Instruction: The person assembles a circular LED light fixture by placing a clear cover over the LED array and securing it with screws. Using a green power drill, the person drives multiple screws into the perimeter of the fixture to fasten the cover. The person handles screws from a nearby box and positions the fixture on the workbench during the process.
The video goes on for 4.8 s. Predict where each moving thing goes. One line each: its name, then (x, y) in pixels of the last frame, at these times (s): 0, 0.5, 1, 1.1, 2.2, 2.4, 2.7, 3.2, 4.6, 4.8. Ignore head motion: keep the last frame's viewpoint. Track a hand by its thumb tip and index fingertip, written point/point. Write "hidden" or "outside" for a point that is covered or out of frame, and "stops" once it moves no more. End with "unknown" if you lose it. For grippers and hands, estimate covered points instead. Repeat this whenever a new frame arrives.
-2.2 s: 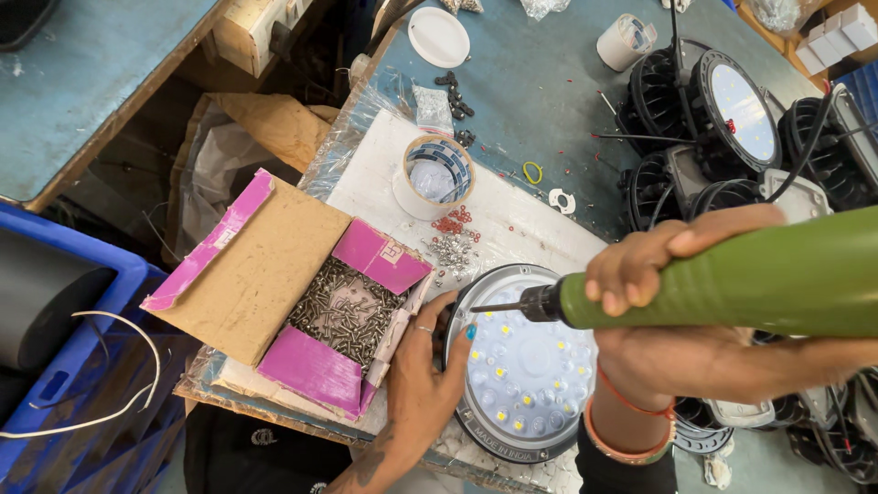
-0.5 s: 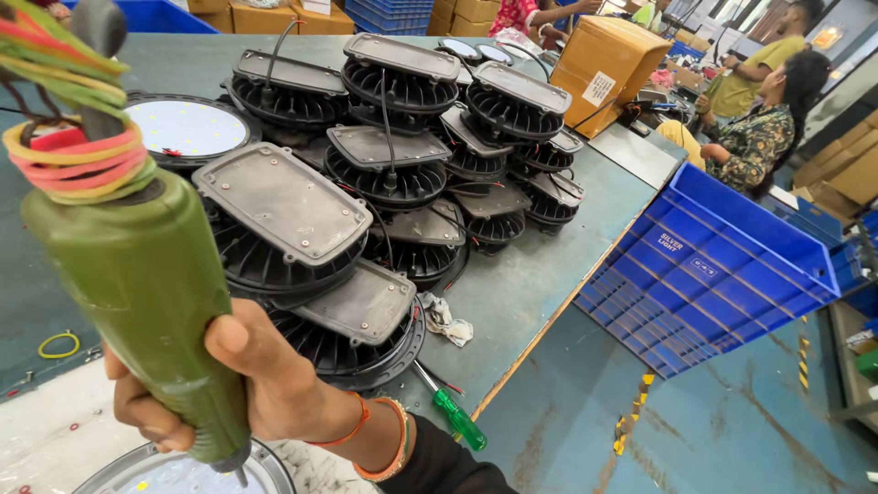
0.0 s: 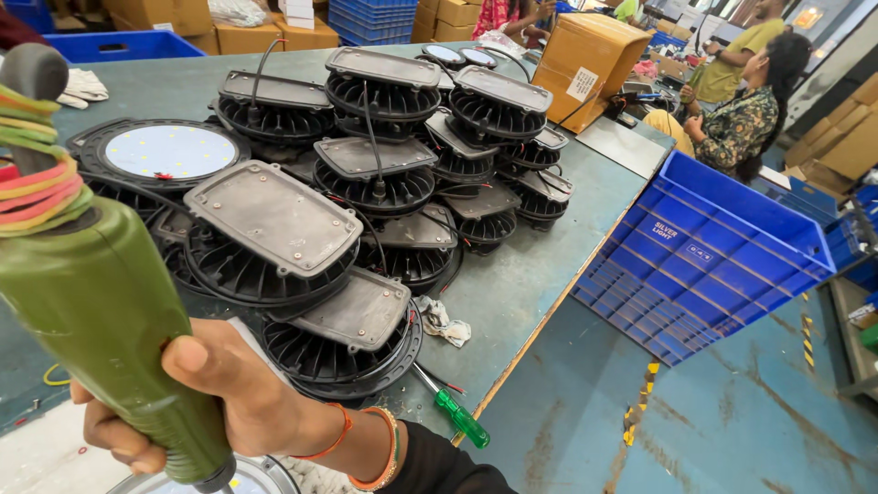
green electric screwdriver: (110, 329) (140, 308) (150, 316) (176, 294) (232, 297) (241, 292) (265, 283) (269, 261) (300, 290) (295, 294)
small metal screw: hidden hidden hidden hidden outside outside outside (264, 453) stops
right hand: (191, 338)/(112, 405) (207, 319)/(132, 380) (235, 304)/(97, 407) (263, 295)/(111, 391) (351, 276)/(191, 378) (348, 280)/(201, 371) (365, 276)/(225, 352) (344, 259)/(233, 320) (369, 279)/(263, 325) (361, 280)/(267, 330)

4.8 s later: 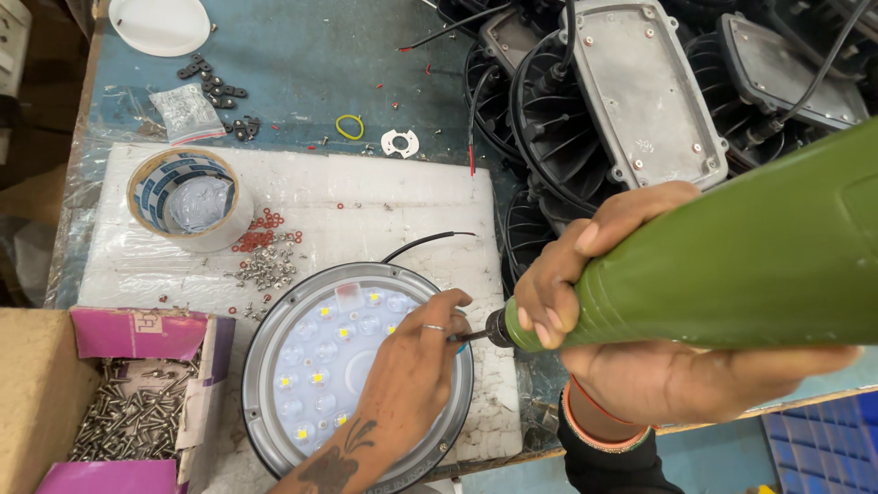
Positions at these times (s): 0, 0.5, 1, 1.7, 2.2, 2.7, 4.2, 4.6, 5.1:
green electric screwdriver: (713, 261) (734, 263) (777, 275) (820, 336) (743, 267) (574, 245) (694, 277) (707, 267) (637, 102)
small metal screw: (454, 339) (465, 338) (463, 340) (468, 346) (461, 373) (461, 373) hidden hidden hidden
small metal screw: hidden hidden hidden hidden hidden hidden (382, 375) (381, 357) (389, 286)
left hand: (446, 344)/(461, 297) (455, 339)/(472, 286) (451, 347)/(467, 281) (451, 361)/(468, 294) (319, 392)/(325, 367) (164, 392)/(172, 381) (375, 381)/(358, 352) (380, 359)/(360, 321) (380, 286)/(375, 236)
right hand: outside/(611, 268) outside/(614, 261) outside/(603, 270) outside/(613, 306) outside/(690, 267) (735, 280)/(574, 234) outside/(618, 321) outside/(605, 305) (809, 215)/(521, 156)

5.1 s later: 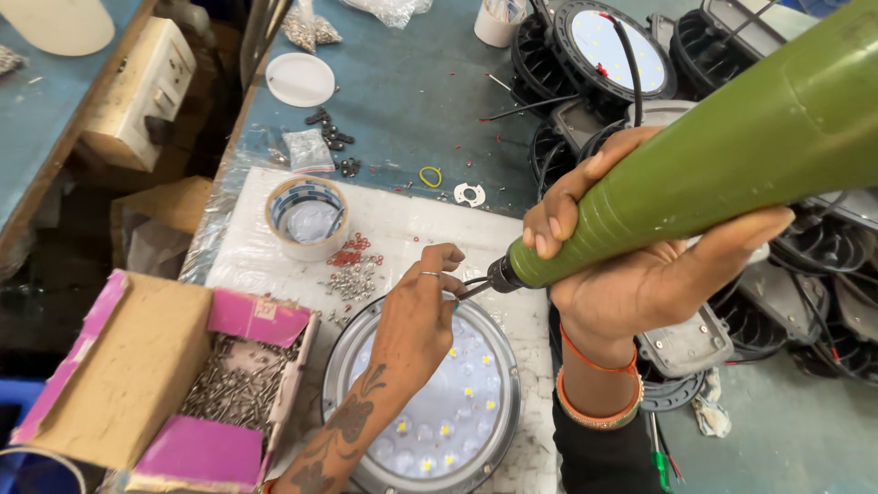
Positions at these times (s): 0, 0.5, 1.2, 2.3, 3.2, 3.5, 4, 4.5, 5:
green electric screwdriver: (700, 165) (663, 211) (626, 207) (680, 159) (803, 140) (738, 181) (693, 199) (679, 191) (631, 215)
small metal screw: hidden hidden hidden hidden hidden hidden hidden (272, 356) (354, 374)
left hand: (445, 300)/(451, 255) (437, 298)/(452, 251) (449, 301)/(450, 262) (449, 305)/(452, 258) (405, 314)/(409, 275) (185, 401)/(210, 368) (222, 395)/(235, 385) (251, 373)/(261, 353) (336, 383)/(337, 363)
right hand: (817, 246)/(608, 194) (798, 254)/(606, 225) (691, 195)/(600, 195) (716, 245)/(566, 193) outside/(686, 181) outside/(651, 228) outside/(636, 228) (873, 261)/(631, 220) outside/(588, 241)

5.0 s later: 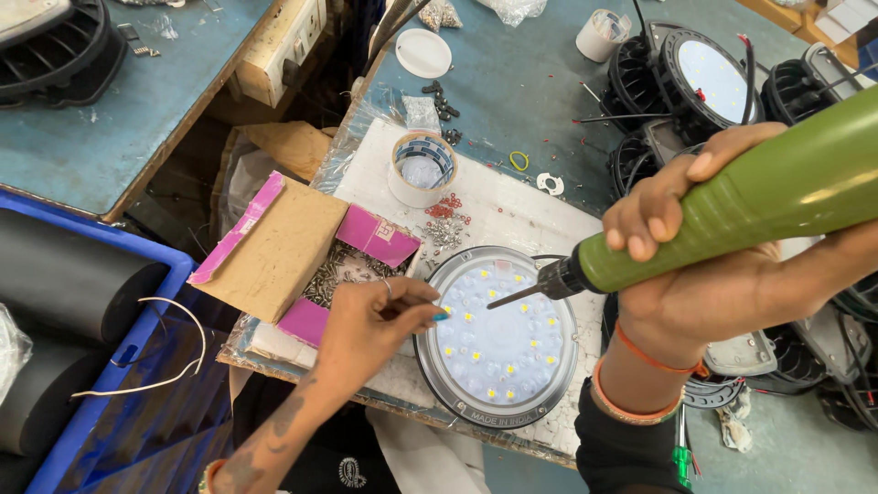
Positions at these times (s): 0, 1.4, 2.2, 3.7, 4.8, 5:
green electric screwdriver: (741, 199) (728, 149) (688, 119) (729, 154) (710, 175) (695, 177)
small metal screw: (446, 309) (468, 277) (460, 256) hidden (438, 256) (446, 275)
left hand: (430, 312)/(433, 297) (464, 280)/(466, 237) (436, 266)/(459, 225) (440, 231)/(440, 233) (428, 256)/(420, 238) (428, 282)/(449, 231)
right hand: outside/(701, 215) (856, 217)/(648, 173) (733, 172)/(592, 144) (846, 207)/(671, 174) (869, 220)/(677, 185) (864, 222)/(672, 188)

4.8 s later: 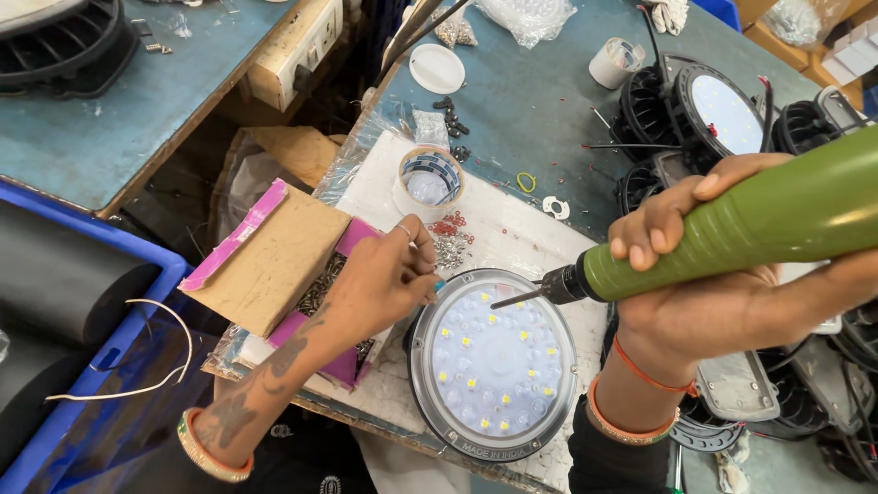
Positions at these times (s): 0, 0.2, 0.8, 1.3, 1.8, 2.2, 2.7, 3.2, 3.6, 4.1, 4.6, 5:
green electric screwdriver: (741, 226) (725, 227) (729, 216) (739, 191) (699, 175) (674, 196) (667, 196) (678, 187) (683, 190) (712, 192) (789, 253) (775, 259)
small metal screw: (440, 280) (448, 302) (461, 303) (468, 286) (469, 277) (469, 272) (464, 275) (464, 276) (464, 279) (462, 279) hidden hidden
left hand: (430, 279)/(423, 259) (429, 306)/(454, 254) (452, 311)/(476, 240) (461, 293)/(467, 283) (445, 280)/(467, 277) (443, 279)/(469, 273) (447, 277)/(470, 276) (446, 279)/(468, 276) (441, 279)/(469, 263) (444, 274)/(474, 242) (343, 287)/(350, 286) (341, 292)/(349, 289)
right hand: outside/(703, 232) outside/(699, 236) outside/(686, 227) outside/(672, 207) (821, 236)/(639, 189) (798, 261)/(620, 213) (773, 266)/(603, 211) (772, 250)/(606, 199) (774, 249)/(606, 203) (769, 252)/(615, 196) outside/(757, 255) outside/(746, 265)

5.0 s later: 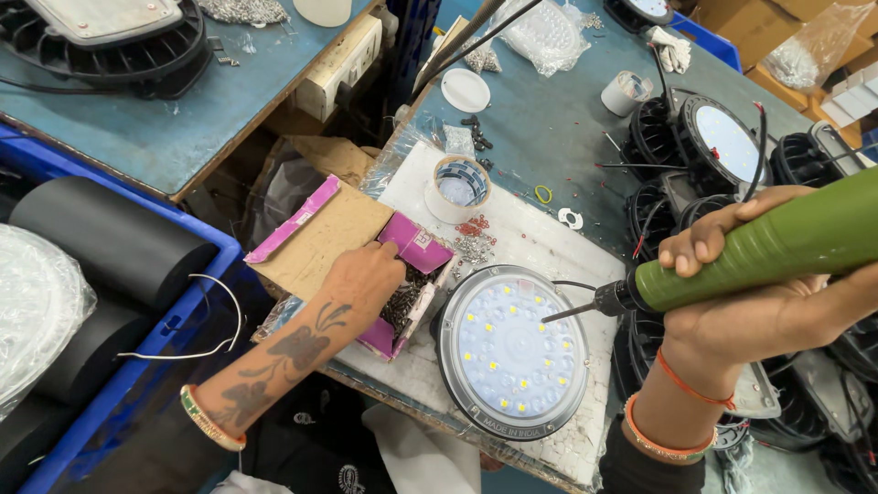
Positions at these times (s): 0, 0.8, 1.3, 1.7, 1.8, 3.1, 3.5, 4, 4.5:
green electric screwdriver: (761, 250) (763, 254) (741, 257) (758, 257) (760, 251) (794, 260) (809, 256) (867, 280) (795, 267)
round LED fixture with clear cover: (514, 351) (514, 351) (514, 351) (514, 351) (514, 351) (514, 351) (514, 351) (524, 357) (546, 349)
small metal screw: hidden hidden hidden (444, 304) (454, 323) (534, 339) (535, 344) (511, 350) (486, 356)
left hand: (377, 284)/(384, 282) (392, 286)/(404, 285) (382, 289)/(385, 287) (421, 311)/(434, 293) (442, 331)/(454, 307) (512, 366)/(531, 359) (517, 366)/(527, 355) (473, 383)/(484, 370) (475, 355)/(460, 329)
right hand: outside/(738, 257) outside/(735, 262) outside/(737, 255) outside/(729, 261) outside/(721, 260) outside/(754, 273) outside/(750, 268) outside/(807, 267) outside/(755, 279)

